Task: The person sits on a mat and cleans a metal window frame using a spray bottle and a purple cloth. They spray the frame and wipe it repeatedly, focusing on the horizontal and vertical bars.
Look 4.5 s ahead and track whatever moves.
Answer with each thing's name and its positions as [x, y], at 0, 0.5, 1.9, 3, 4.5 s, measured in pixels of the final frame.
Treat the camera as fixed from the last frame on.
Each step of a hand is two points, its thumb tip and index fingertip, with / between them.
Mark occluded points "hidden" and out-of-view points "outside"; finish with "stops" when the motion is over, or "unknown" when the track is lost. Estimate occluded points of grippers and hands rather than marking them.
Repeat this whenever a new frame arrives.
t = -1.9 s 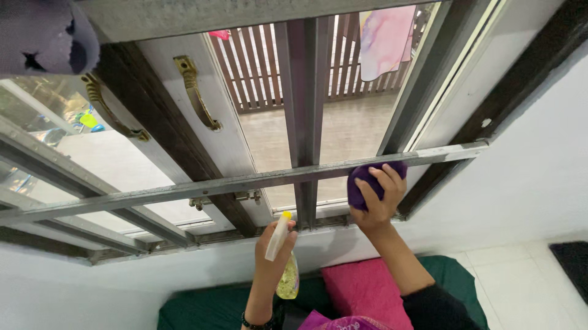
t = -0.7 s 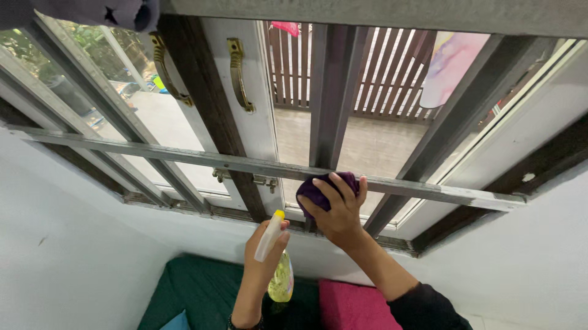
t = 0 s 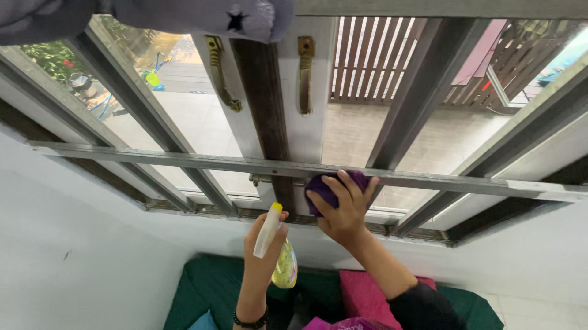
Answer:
purple cloth: [334, 191] [304, 189] [322, 179] [334, 184] [313, 192]
yellow spray bottle: [279, 248] [259, 238] [250, 223] [241, 227] [234, 231]
left hand: [285, 228]/[283, 217] [265, 218]/[264, 207] [262, 209]/[268, 200] [251, 212]/[258, 199] [245, 216]/[250, 202]
right hand: [320, 206]/[310, 195] [289, 203]/[279, 190] [305, 186]/[309, 166] [321, 191]/[324, 169] [303, 196]/[309, 180]

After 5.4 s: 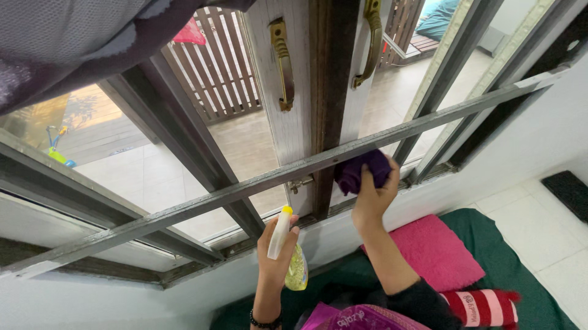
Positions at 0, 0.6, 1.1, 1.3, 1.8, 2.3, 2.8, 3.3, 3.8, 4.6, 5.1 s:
purple cloth: [362, 171] [352, 178] [414, 153] [378, 148] [392, 137] [399, 135] [384, 143] [448, 130] [474, 124] [518, 108] [494, 111]
yellow spray bottle: [290, 250] [290, 252] [290, 256] [294, 258] [298, 262] [304, 267] [311, 266] [333, 261] [375, 239] [421, 227] [440, 219]
left hand: [295, 231]/[291, 215] [296, 231]/[293, 218] [297, 235]/[295, 222] [303, 237]/[302, 225] [308, 242]/[306, 231] [313, 247]/[311, 234] [321, 246]/[318, 233] [342, 240]/[341, 229] [382, 219]/[378, 210] [424, 208]/[418, 198] [442, 199]/[435, 191]
right hand: [366, 167]/[382, 157] [347, 179]/[360, 166] [400, 160]/[414, 147] [353, 163]/[361, 142] [363, 142]/[375, 127] [366, 138]/[381, 125] [348, 156]/[363, 140] [422, 133]/[441, 121] [447, 130]/[466, 112] [494, 113]/[513, 96] [470, 129]/[479, 111]

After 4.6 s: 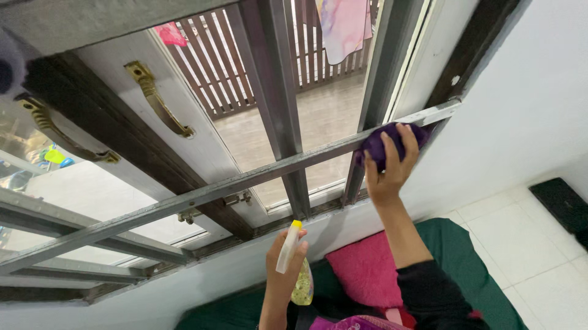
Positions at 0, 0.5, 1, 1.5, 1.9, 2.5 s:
purple cloth: [390, 146] [370, 147] [440, 120] [455, 114] [423, 130] [387, 142]
yellow spray bottle: [297, 264] [321, 255] [327, 247] [340, 239] [344, 235] [339, 242]
left hand: [304, 243]/[302, 232] [326, 235]/[324, 225] [332, 228]/[327, 217] [345, 220]/[340, 211] [351, 215]/[348, 208] [344, 222]/[340, 213]
right hand: [370, 149]/[384, 133] [347, 164]/[351, 147] [435, 114]/[449, 100] [453, 104]/[464, 92] [412, 131]/[419, 116] [370, 154]/[378, 135]

